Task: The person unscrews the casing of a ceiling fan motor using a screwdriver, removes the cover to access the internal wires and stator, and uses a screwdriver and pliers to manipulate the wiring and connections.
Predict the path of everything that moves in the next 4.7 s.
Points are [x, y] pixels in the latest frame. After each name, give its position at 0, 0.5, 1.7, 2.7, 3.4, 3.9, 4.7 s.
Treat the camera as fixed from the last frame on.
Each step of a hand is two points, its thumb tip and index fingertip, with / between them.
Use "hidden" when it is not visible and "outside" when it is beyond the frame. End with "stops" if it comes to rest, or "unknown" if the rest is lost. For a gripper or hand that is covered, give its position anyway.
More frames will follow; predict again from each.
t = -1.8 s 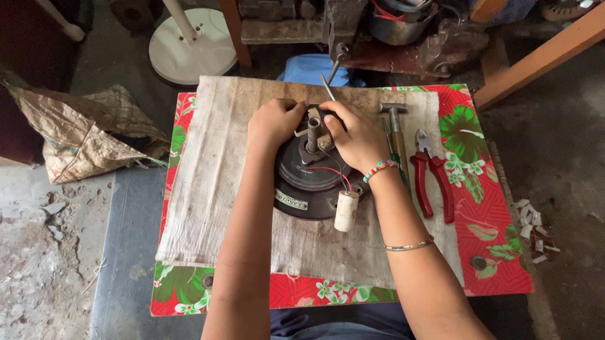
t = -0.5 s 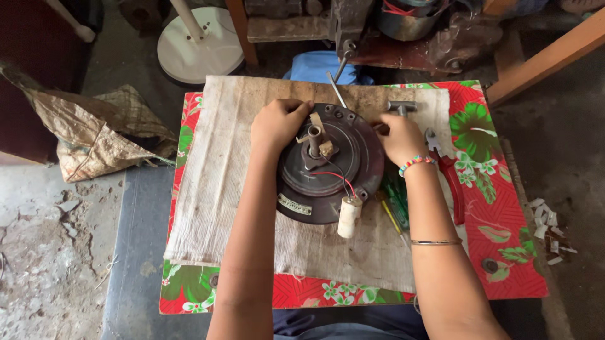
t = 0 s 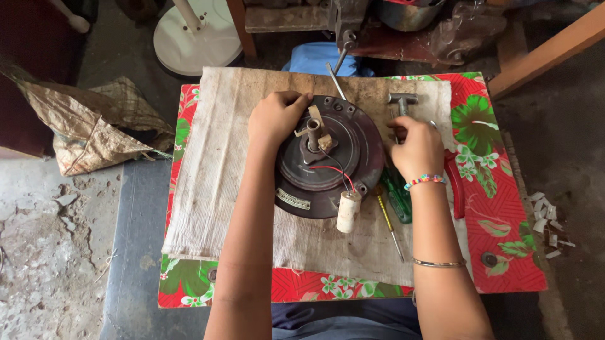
large green-handled screwdriver: hidden [405, 189] [429, 105] [442, 80] [405, 57] [390, 55] [381, 58]
left hand: [309, 95]/[303, 102] [309, 96]/[303, 103] [312, 99]/[306, 101] [336, 104]/[335, 95] [349, 48]/[356, 16] [381, 54]/[398, 52] [383, 63]/[399, 56]
right hand: [388, 140]/[391, 125] [388, 159]/[398, 138] [384, 115]/[379, 104] [400, 108]/[379, 110] [371, 99]/[369, 109] [362, 106]/[357, 111] [466, 54]/[448, 27]

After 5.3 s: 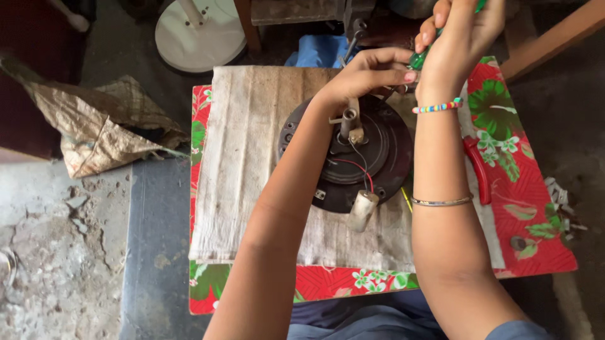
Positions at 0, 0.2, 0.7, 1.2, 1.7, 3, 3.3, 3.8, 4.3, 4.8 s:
large green-handled screwdriver: [421, 59] [417, 64] [418, 59] [412, 59] [394, 62] [412, 53] [414, 52] [410, 60] [430, 65] [442, 61]
left hand: [412, 80]/[420, 72] [408, 83]/[418, 68] [360, 83]/[355, 84] [364, 88]/[359, 87] [361, 84]/[358, 88] [359, 81]/[355, 84] [361, 81]/[357, 84] stops
right hand: outside/[455, 1] outside/[450, 6] outside/[449, 15] outside/[434, 20] [401, 11]/[405, 37] [406, 53]/[415, 44] [399, 22]/[401, 22] outside/[443, 36] outside/[463, 9] [456, 12]/[453, 32]

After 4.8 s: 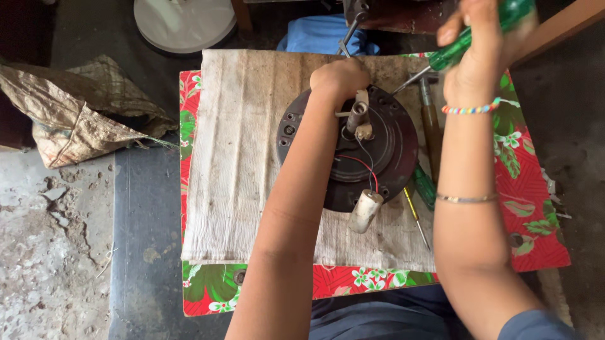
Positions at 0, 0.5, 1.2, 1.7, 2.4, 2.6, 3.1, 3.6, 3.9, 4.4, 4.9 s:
maroon ceiling fan motor: [352, 148] [352, 148] [352, 148] [352, 152] [344, 152] [349, 149] [355, 134] [355, 110] [350, 88] [354, 89] [357, 86]
large green-handled screwdriver: [452, 53] [432, 54] [443, 54] [468, 58] [449, 158] [437, 159] [442, 149] [445, 125] [443, 114] [502, 61] [492, 75]
left hand: [361, 73]/[359, 71] [362, 70]/[358, 72] [365, 68]/[359, 70] [370, 71]/[361, 71] [300, 111]/[302, 82] [298, 209]/[294, 147] [332, 191]/[331, 134] [343, 152]/[296, 102] [346, 116]/[296, 69] [363, 111]/[307, 80] [367, 107]/[305, 79]
right hand: outside/[465, 20] outside/[465, 28] outside/[444, 36] [559, 32]/[478, 63] [416, 132]/[417, 141] [404, 127]/[411, 150] [415, 113]/[415, 135] [419, 69]/[412, 107] [425, 49]/[412, 83] [585, 26]/[554, 55] [575, 44]/[535, 77]

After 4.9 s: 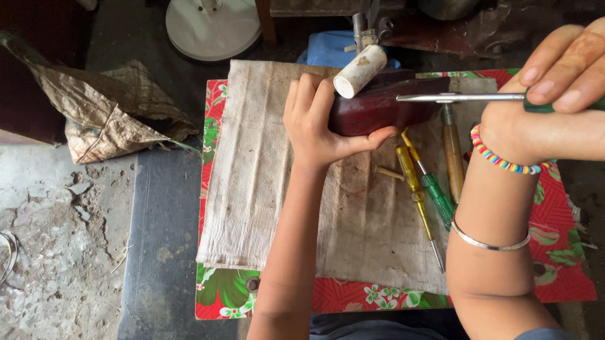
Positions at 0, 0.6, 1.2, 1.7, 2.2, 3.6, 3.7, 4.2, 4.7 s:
large green-handled screwdriver: [525, 98] [526, 103] [527, 108] [530, 110] [530, 115] [537, 125] [537, 125] [530, 117] [538, 106]
left hand: [394, 124]/[334, 93] [395, 126]/[334, 93] [396, 121]/[334, 98] [396, 123]/[335, 100] [397, 124]/[336, 99] [406, 132]/[346, 104] [404, 128]/[342, 102] [403, 125]/[339, 99] [405, 121]/[341, 96]
right hand: outside/[570, 103] outside/[574, 106] outside/[575, 96] outside/[576, 105] [602, 137]/[575, 106] outside/[590, 124] outside/[592, 116] outside/[581, 115] outside/[579, 100]

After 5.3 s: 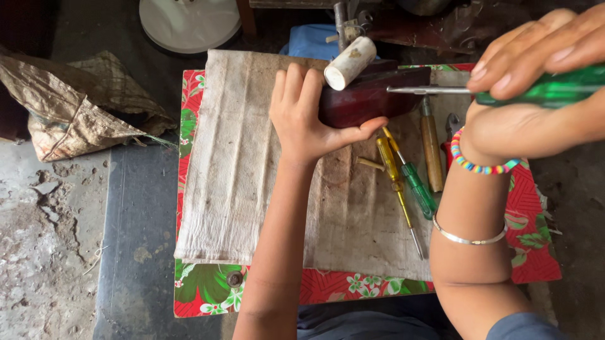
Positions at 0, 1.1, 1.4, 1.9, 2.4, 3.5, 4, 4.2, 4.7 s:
maroon ceiling fan motor: [372, 93] [371, 87] [370, 88] [370, 87] [367, 87] [366, 89] [354, 101] [365, 118] [344, 167]
large green-handled screwdriver: [496, 93] [500, 72] [506, 63] [507, 63] [487, 86] [525, 105] hidden hidden hidden
left hand: [384, 113]/[321, 89] [383, 102]/[321, 74] [382, 101]/[319, 73] [383, 104]/[318, 75] [378, 103]/[316, 75] [376, 108]/[320, 73] [339, 95]/[303, 66] [315, 104]/[293, 92] [249, 144]/[275, 141]
right hand: outside/[549, 57] [496, 66]/[514, 62] [503, 65]/[522, 60] [528, 60]/[548, 58] [479, 87]/[501, 75] [591, 30]/[565, 63] [376, 131]/[385, 89] [403, 166]/[405, 105] [387, 208]/[379, 156]

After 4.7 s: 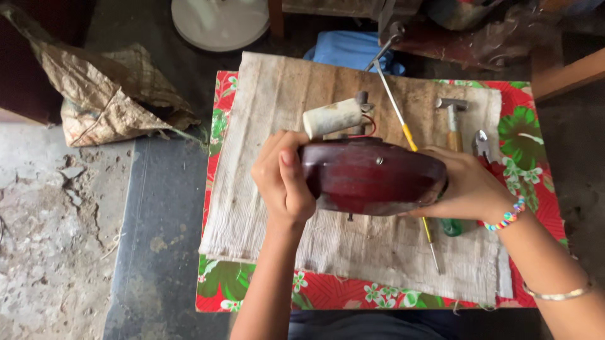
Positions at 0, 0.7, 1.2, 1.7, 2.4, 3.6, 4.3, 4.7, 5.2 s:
maroon ceiling fan motor: [372, 176] [384, 167] [392, 150] [395, 150] [393, 154] [394, 171] stops
large green-handled screwdriver: hidden [535, 130] [543, 114] [543, 106] [549, 87] [588, 62] [580, 62] [587, 54] [590, 52]
left hand: [287, 148]/[308, 145] [317, 119]/[322, 133] [332, 97]/[327, 121] [335, 96]/[330, 116] [338, 101]/[333, 121] [346, 109]/[341, 125] stops
right hand: [411, 219]/[406, 166] outside/[588, 127] outside/[594, 117] outside/[593, 101] outside outside outside outside outside

